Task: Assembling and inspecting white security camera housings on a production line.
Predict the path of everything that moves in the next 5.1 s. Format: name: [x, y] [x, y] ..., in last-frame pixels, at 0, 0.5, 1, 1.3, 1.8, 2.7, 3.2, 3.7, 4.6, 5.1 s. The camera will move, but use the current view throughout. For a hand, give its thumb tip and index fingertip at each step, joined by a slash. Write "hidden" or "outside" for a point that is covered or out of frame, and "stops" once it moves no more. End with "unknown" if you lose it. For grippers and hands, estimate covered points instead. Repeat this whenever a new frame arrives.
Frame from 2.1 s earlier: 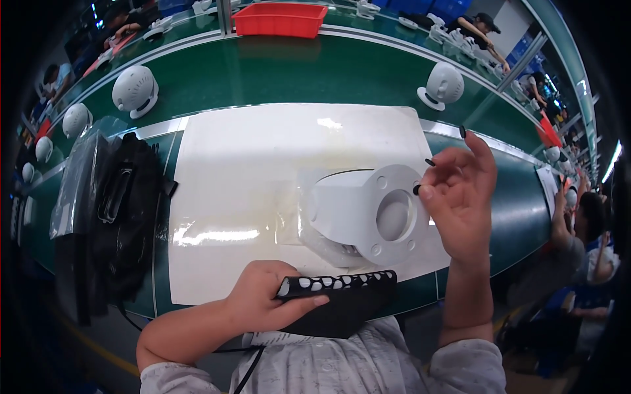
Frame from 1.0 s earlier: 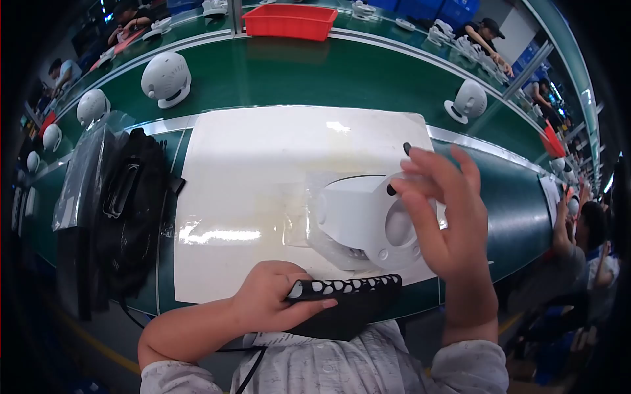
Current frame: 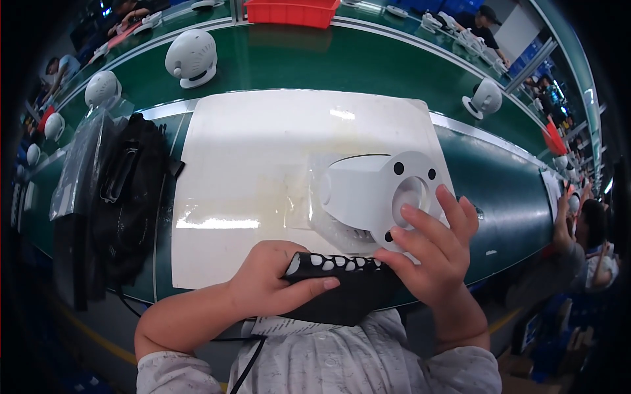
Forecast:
black adhesive pad sheet: [340, 286] [337, 284] [332, 287] [319, 286] [308, 285] [325, 266] [326, 271] [332, 278] [344, 274] [391, 274]
white camera housing: [377, 197] [377, 197] [377, 197] [377, 197] [351, 198] [425, 72] stops
white camera housing: [191, 57] [191, 57] [191, 57] [191, 57] [191, 57] [283, 44] [367, 93] [374, 189] stops
left hand: [330, 283]/[323, 276] [318, 284]/[303, 281] [306, 285]/[291, 283] [299, 284]/[288, 280] [286, 279]/[281, 274] [306, 260]/[302, 251] [312, 271]/[307, 258] [303, 281]/[292, 276] [313, 275]/[303, 269] [354, 277]/[349, 272]
right hand: [383, 256]/[401, 237] [376, 277]/[383, 249] [414, 231]/[417, 231] [406, 252]/[404, 239] [399, 227]/[389, 204] [259, 85]/[263, 68] [393, 73]/[384, 70] [432, 227]/[430, 201] [386, 270]/[399, 254] [425, 264]/[468, 239]

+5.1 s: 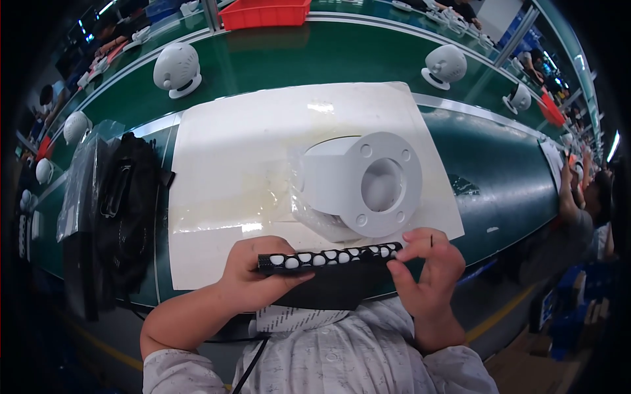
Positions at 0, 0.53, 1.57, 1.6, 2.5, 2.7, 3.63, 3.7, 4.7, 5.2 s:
black adhesive pad sheet: [333, 276] [345, 272] [348, 266] [348, 266] [352, 268] [353, 267] [355, 261] [356, 261] [362, 263] [357, 264]
white camera housing: [361, 184] [361, 184] [361, 184] [361, 184] [361, 184] [361, 184] [361, 184] [361, 184] [361, 184] [375, 179]
left hand: [298, 277]/[289, 271] [318, 276]/[309, 269] [328, 264]/[318, 257] [328, 265]/[319, 258] [336, 268]/[329, 259] unknown
right hand: [386, 265]/[428, 234] [400, 265]/[468, 246] [406, 162]/[422, 100] [407, 162]/[420, 102] [403, 219]/[405, 214] [400, 223]/[400, 218] [402, 259]/[400, 226] [395, 257]/[399, 233] [427, 228]/[430, 204] [432, 188]/[416, 176]

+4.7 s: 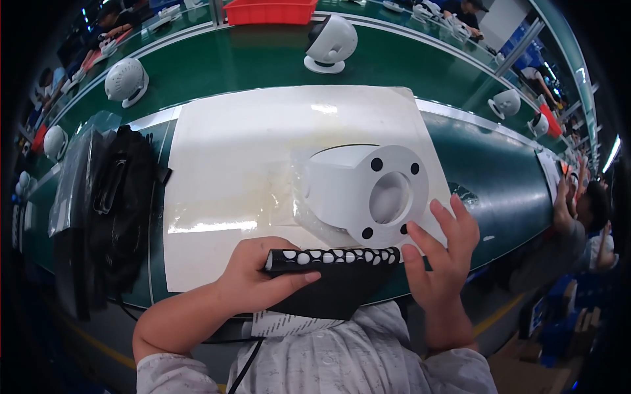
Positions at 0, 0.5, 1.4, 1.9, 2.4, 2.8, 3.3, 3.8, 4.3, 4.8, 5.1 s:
black adhesive pad sheet: [335, 280] [331, 280] [311, 273] [295, 273] [273, 264] [263, 260] [255, 257] [241, 255] [248, 255] [245, 255] [243, 253]
white camera housing: [367, 193] [369, 187] [388, 65] stops
white camera housing: [330, 43] [330, 43] [371, 49] [337, 168] [317, 180] stops
left hand: [312, 278]/[303, 270] [309, 280]/[301, 272] [287, 276]/[283, 265] [273, 273]/[267, 263] [249, 264]/[241, 256] [239, 263]/[228, 253] [235, 260]/[222, 253] [233, 260]/[221, 253] [229, 260]/[217, 253] [225, 258]/[212, 251] [224, 254]/[211, 247]
right hand: [407, 250]/[413, 226] [416, 208]/[402, 193] [344, 73]/[349, 67] [374, 143]/[367, 128] [309, 271]/[330, 252] [299, 270]/[311, 243] [294, 255]/[305, 242] [274, 258]/[270, 258] [298, 179]/[344, 120] [287, 184]/[272, 136] [261, 164]/[263, 107]

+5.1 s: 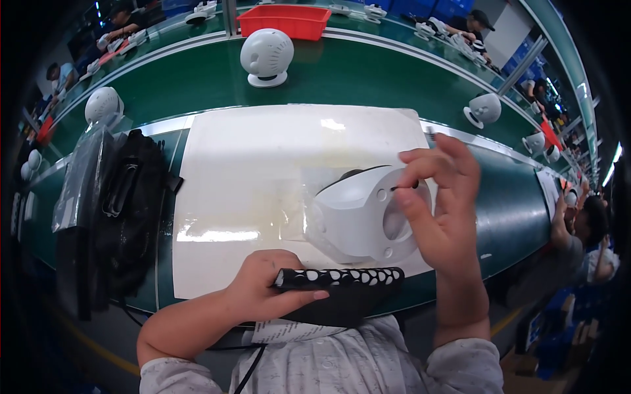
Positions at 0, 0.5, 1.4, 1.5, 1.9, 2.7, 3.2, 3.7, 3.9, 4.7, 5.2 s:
black adhesive pad sheet: [341, 294] [341, 294] [337, 291] [334, 290] [325, 295] [300, 286] [286, 281] [293, 288] [290, 290] [282, 278] [264, 275]
white camera housing: [367, 212] [367, 212] [367, 212] [367, 212] [367, 212] [367, 212] [353, 202] [411, 79] [410, 88] stops
white camera housing: [266, 56] [266, 56] [266, 56] [266, 56] [266, 56] [266, 56] [266, 56] [266, 56] [266, 56] [308, 176] [311, 200]
left hand: [313, 296]/[297, 290] [315, 298]/[298, 292] [310, 293]/[296, 286] [310, 291]/[295, 285] [303, 296]/[290, 288] [277, 284]/[256, 280] [263, 282]/[244, 275] [270, 297]/[257, 289] [265, 298]/[268, 287] [253, 282]/[243, 274] [249, 275]/[247, 257]
right hand: [406, 196]/[438, 135] [400, 232]/[401, 205] [392, 256]/[396, 243] [390, 269]/[394, 247] [356, 288]/[360, 267] [383, 264]/[389, 241] [386, 206]/[380, 189] [399, 104]/[400, 102] [367, 102]/[372, 99] [367, 149]/[361, 144] [296, 291]/[321, 260]

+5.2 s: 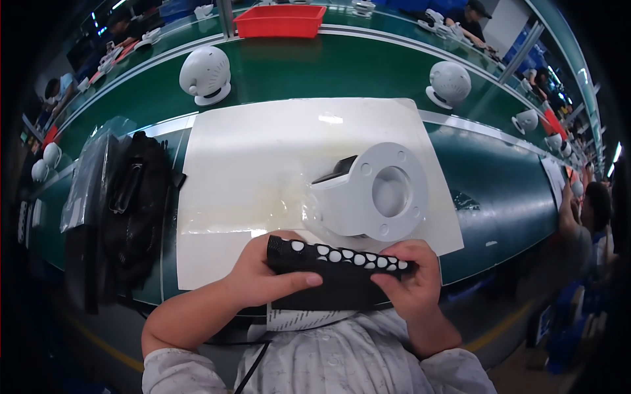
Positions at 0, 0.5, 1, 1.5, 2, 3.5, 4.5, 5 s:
black adhesive pad sheet: [338, 274] [347, 274] [351, 272] [349, 274] [357, 272] [339, 267] [311, 267] [316, 263]
left hand: [321, 276]/[316, 257] [315, 280]/[302, 274] [317, 279]/[306, 273] [323, 282]/[318, 275] [327, 282]/[316, 275] [314, 275]/[303, 267] [292, 272]/[287, 263] [288, 271]/[281, 259]
right hand: [373, 287]/[401, 250] [408, 263]/[408, 245] [407, 257]/[423, 249] [393, 263]/[440, 234] [430, 150]/[476, 94] [418, 199]/[420, 200] [336, 260]/[340, 247] [362, 217]/[366, 217]

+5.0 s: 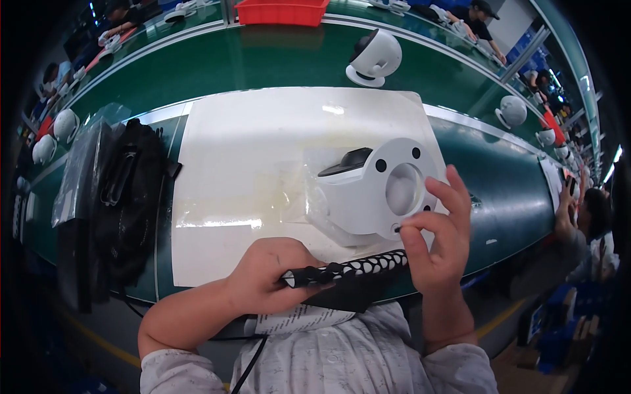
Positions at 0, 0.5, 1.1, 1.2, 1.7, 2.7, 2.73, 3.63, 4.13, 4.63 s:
black adhesive pad sheet: [347, 279] [345, 280] [339, 274] [346, 277] [362, 272] [364, 286] [363, 286] [352, 303] [361, 293] [365, 285]
white camera housing: [379, 189] [379, 189] [364, 106] [357, 58] [390, 61] stops
white camera housing: [374, 57] [374, 57] [374, 57] [374, 57] [425, 68] [388, 203] stops
left hand: [315, 285]/[310, 276] [314, 283]/[306, 275] [312, 283]/[309, 274] [317, 285]/[319, 275] [328, 283]/[328, 271] [337, 293]/[340, 285] [337, 292]/[337, 285] [333, 296]/[346, 284] [337, 296]/[345, 285] [339, 290]/[337, 282]
right hand: [401, 236]/[405, 236] [412, 247]/[407, 237] [385, 117]/[383, 108] [356, 88]/[355, 83] [390, 84]/[400, 80] [429, 209]/[434, 181] [429, 218]/[441, 188] [377, 298]/[393, 284] [395, 318]/[402, 316] [449, 194]/[490, 152]

